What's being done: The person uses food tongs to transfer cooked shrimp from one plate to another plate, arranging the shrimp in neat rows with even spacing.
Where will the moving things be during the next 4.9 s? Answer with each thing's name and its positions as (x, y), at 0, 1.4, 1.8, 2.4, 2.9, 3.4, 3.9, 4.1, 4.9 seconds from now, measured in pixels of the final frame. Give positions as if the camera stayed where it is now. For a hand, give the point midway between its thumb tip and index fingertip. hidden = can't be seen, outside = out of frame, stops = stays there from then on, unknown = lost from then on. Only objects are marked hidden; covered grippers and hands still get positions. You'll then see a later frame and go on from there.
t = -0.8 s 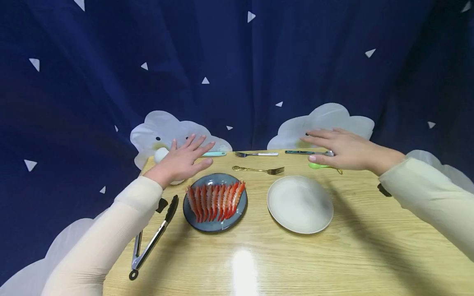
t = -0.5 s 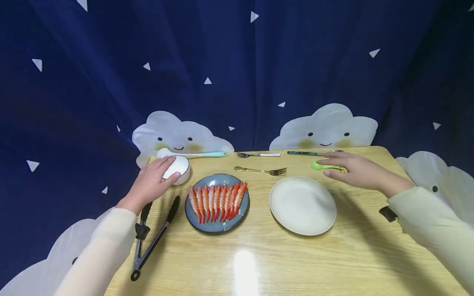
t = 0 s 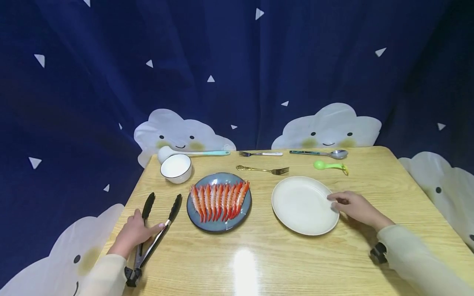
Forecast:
black-tipped metal food tongs: (153, 236) (203, 214) (213, 215) (215, 215) (217, 215) (215, 218) (226, 212) (246, 212) (251, 211)
cooked red shrimp: (242, 196) (242, 196) (242, 196) (242, 196) (242, 196) (246, 193) (259, 190) (279, 194) (282, 197)
left hand: (153, 217) (207, 215) (217, 219) (220, 220) (220, 220) (224, 217) (237, 210) (256, 213) (255, 214)

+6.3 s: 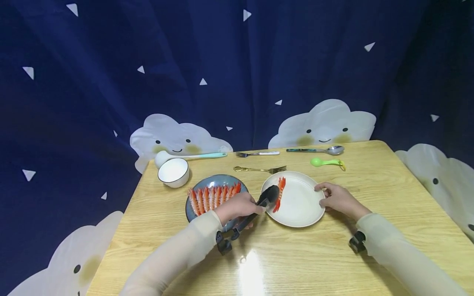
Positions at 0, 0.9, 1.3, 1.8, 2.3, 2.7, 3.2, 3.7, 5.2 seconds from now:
black-tipped metal food tongs: (252, 214) (210, 211) (209, 215) (209, 214) (201, 219) (200, 218) (206, 225) (206, 221) (264, 217)
cooked red shrimp: (237, 189) (237, 189) (237, 189) (237, 189) (237, 189) (237, 189) (237, 189) (239, 194) (288, 187)
left hand: (262, 214) (214, 218) (215, 221) (211, 220) (207, 220) (208, 220) (209, 226) (211, 224) (271, 217)

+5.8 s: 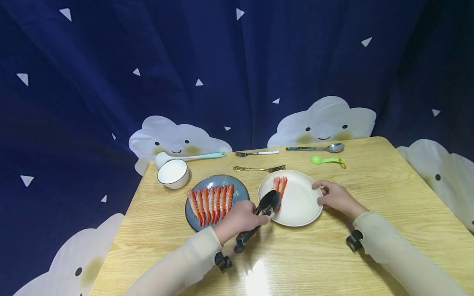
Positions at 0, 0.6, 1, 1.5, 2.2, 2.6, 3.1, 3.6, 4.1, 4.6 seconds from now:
black-tipped metal food tongs: (259, 217) (253, 214) (230, 210) (207, 217) (210, 215) (207, 219) (202, 222) (205, 222) (210, 225) (204, 217)
left hand: (265, 220) (259, 216) (237, 209) (211, 223) (213, 221) (209, 221) (209, 224) (211, 225) (212, 229) (209, 219)

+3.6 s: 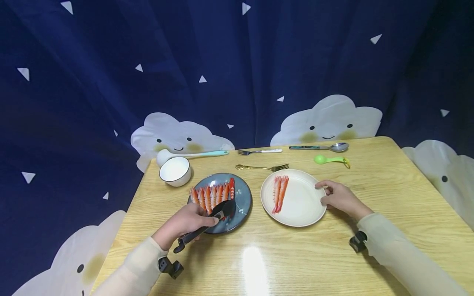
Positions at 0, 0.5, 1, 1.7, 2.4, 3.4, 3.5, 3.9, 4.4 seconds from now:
black-tipped metal food tongs: (207, 222) (213, 225) (206, 217) (228, 210) (263, 214) (263, 214) (262, 214) (253, 207) (213, 211)
cooked red shrimp: (232, 191) (240, 195) (240, 192) (264, 185) (290, 187) stops
left hand: (213, 224) (215, 228) (212, 219) (237, 211) (270, 216) (269, 215) (269, 215) (259, 209) (217, 218)

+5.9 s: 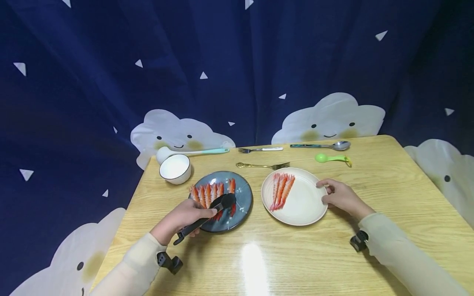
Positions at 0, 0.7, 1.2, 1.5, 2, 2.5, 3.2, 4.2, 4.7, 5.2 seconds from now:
black-tipped metal food tongs: (207, 215) (211, 214) (249, 210) (262, 209) (265, 208) (264, 207) (227, 203) (205, 213) (207, 212) (204, 216)
cooked red shrimp: (232, 189) (240, 186) (285, 180) (299, 189) (297, 187) stops
cooked red shrimp: (221, 190) (221, 190) (221, 190) (221, 190) (221, 190) (221, 190) (221, 190) (225, 190) (232, 191) (232, 190)
left hand: (213, 216) (220, 213) (257, 211) (274, 210) (272, 212) (271, 211) (235, 204) (209, 220) stops

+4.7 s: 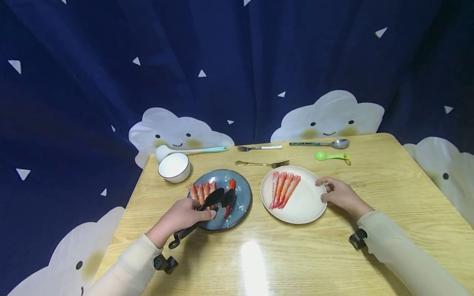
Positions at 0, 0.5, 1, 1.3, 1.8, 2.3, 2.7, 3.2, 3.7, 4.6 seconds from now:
black-tipped metal food tongs: (206, 211) (203, 215) (203, 215) (213, 211) (254, 207) (266, 204) (266, 204) (266, 203) (270, 208) (251, 197)
cooked red shrimp: (231, 191) (231, 191) (233, 188) (245, 184) (292, 183) (303, 187) (302, 188) (301, 190) (302, 186) (298, 190)
left hand: (209, 216) (209, 217) (210, 216) (221, 212) (260, 208) (275, 207) (274, 205) (269, 207) (277, 212) (258, 200)

